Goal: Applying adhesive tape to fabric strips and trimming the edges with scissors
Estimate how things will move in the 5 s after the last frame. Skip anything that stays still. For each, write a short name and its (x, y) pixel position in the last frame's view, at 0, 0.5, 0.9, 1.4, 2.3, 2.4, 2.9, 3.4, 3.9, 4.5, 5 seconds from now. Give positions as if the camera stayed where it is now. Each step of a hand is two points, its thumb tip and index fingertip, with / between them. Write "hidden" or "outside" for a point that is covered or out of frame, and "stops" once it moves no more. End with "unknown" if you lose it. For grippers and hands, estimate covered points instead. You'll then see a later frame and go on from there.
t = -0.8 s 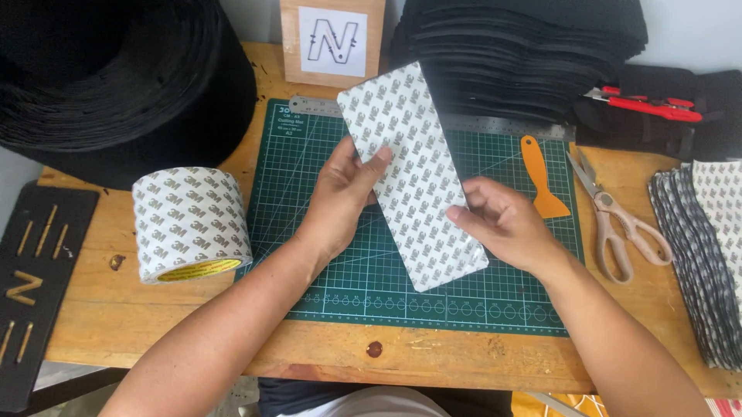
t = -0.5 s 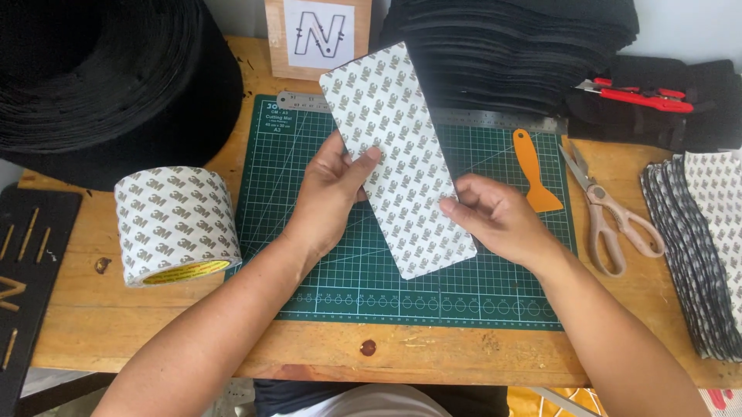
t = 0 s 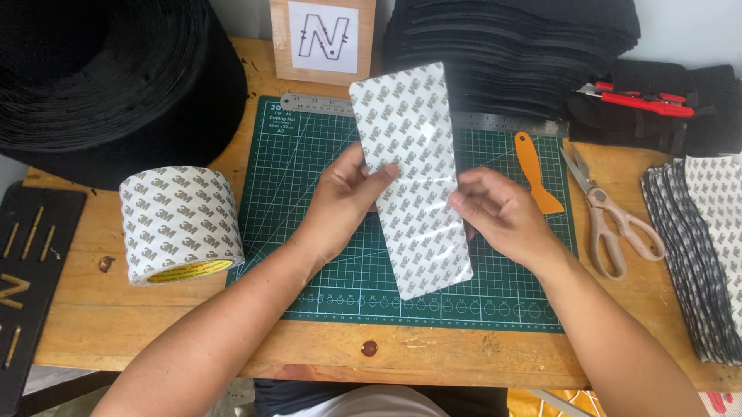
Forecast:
fabric strip backed with white 3M tape: (413, 182) (413, 202) (411, 203) (408, 201) (423, 226) (426, 227) (435, 255) (423, 230) (421, 222) (450, 219) (715, 242)
left hand: (393, 165)/(398, 150) (395, 159)/(401, 150) (388, 152)/(397, 147) (393, 153)/(399, 154) (415, 181)/(413, 190) (418, 183)/(414, 193) (433, 214)/(429, 220) (402, 167)/(402, 185) (381, 154)/(384, 155) (382, 164)/(397, 169) (415, 215)/(434, 197)
right hand: (455, 201)/(452, 192) (455, 205)/(452, 201) (458, 202)/(449, 206) (449, 222)/(446, 215) (455, 202)/(459, 218) (458, 202)/(462, 222) (469, 191)/(469, 213) (441, 222)/(438, 218) (447, 216)/(445, 220) (488, 215)/(474, 195) outside

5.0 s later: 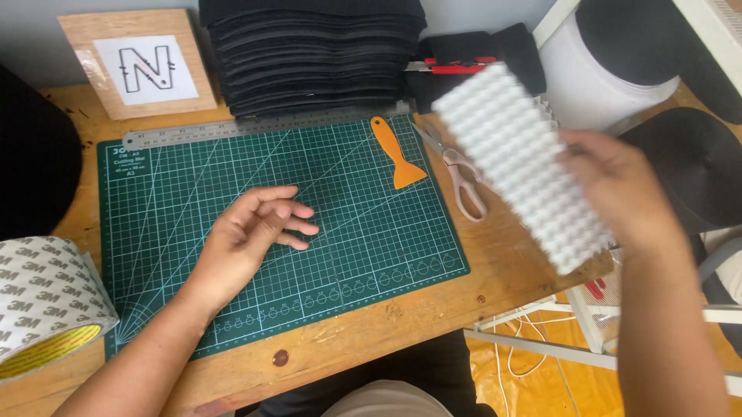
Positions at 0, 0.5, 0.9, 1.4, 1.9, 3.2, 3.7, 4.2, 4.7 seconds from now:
fabric strip backed with white 3M tape: (527, 166) (570, 173) (550, 166) stops
left hand: (283, 214)/(299, 193) (291, 221)/(309, 205) (293, 224)/(312, 209) (297, 226)/(314, 213) (298, 228)/(316, 215) (307, 234)/(317, 222) (302, 229)/(294, 249) (280, 209)/(289, 215) (212, 217)/(188, 257)
right hand: (561, 161)/(545, 143) (601, 162)/(590, 151) (557, 154)/(589, 125) (523, 146)/(569, 113) (517, 145)/(558, 114) (540, 106)/(560, 96) (338, 154)/(341, 144) (327, 182)/(325, 166) (327, 184)/(323, 164)

